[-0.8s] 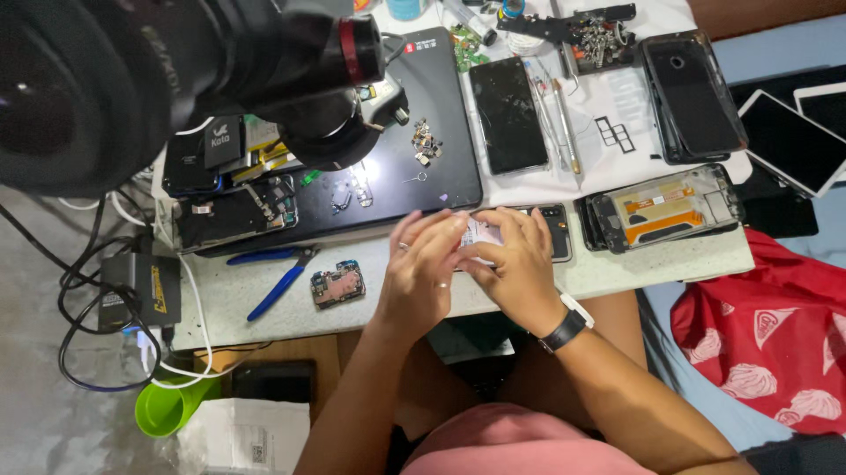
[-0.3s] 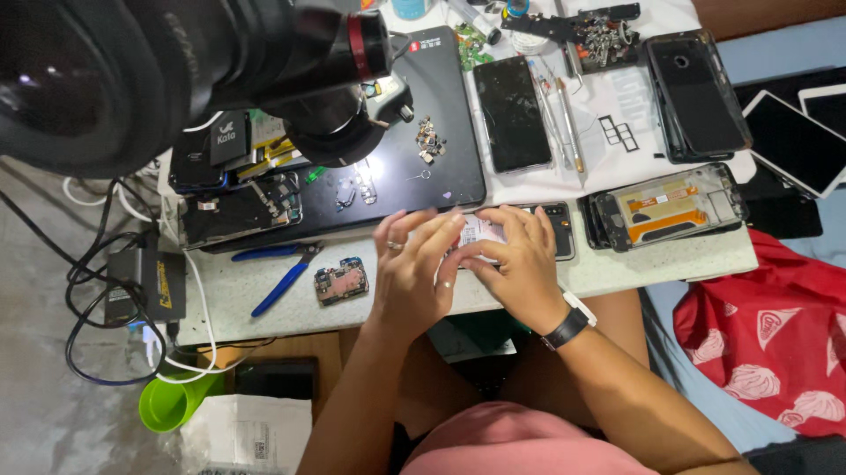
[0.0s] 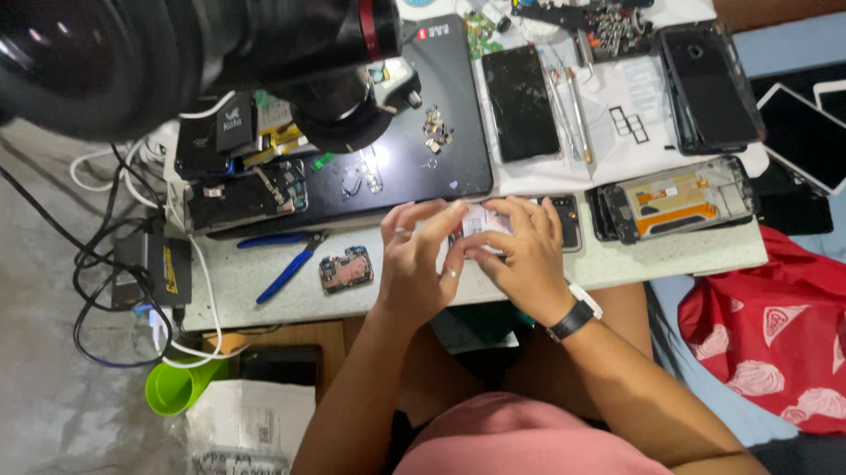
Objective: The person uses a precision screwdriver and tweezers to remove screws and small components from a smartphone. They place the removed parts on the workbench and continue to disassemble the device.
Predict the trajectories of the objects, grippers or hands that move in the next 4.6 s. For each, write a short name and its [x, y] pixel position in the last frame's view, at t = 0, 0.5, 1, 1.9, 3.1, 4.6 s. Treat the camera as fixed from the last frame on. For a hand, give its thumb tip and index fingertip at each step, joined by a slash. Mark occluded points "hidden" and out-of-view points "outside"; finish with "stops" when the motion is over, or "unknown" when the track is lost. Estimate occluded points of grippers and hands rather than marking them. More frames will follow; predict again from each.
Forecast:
red-capped precision screwdriver: [457, 227] [450, 238] [437, 234] [432, 243] [441, 250] [452, 241]
left hand: [460, 243]/[457, 209] [460, 244]/[449, 214] [451, 239]/[422, 206] [445, 248]/[423, 219] [468, 249]/[452, 228] [461, 248]/[450, 221]

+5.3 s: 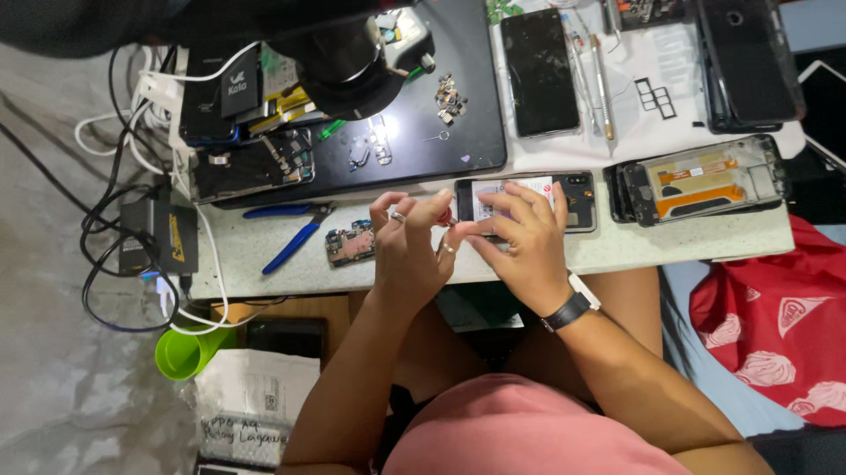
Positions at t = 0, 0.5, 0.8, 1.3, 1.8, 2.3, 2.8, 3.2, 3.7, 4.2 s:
red-capped precision screwdriver: [446, 219] [433, 217] [438, 218] [397, 221] [404, 224] [404, 209] stops
left hand: [462, 222]/[447, 192] [453, 219]/[418, 191] [453, 223]/[420, 195] [414, 216]/[356, 207] [425, 216]/[368, 202] [418, 211]/[376, 192] [420, 208]/[385, 184] [416, 207]/[382, 186] [417, 202]/[386, 181] [412, 203]/[378, 183]
right hand: [470, 241]/[476, 235] [470, 239]/[476, 234] [470, 239]/[476, 237] [532, 180]/[538, 175] [659, 2]/outside [468, 238]/[469, 214] [467, 230]/[466, 211] stops

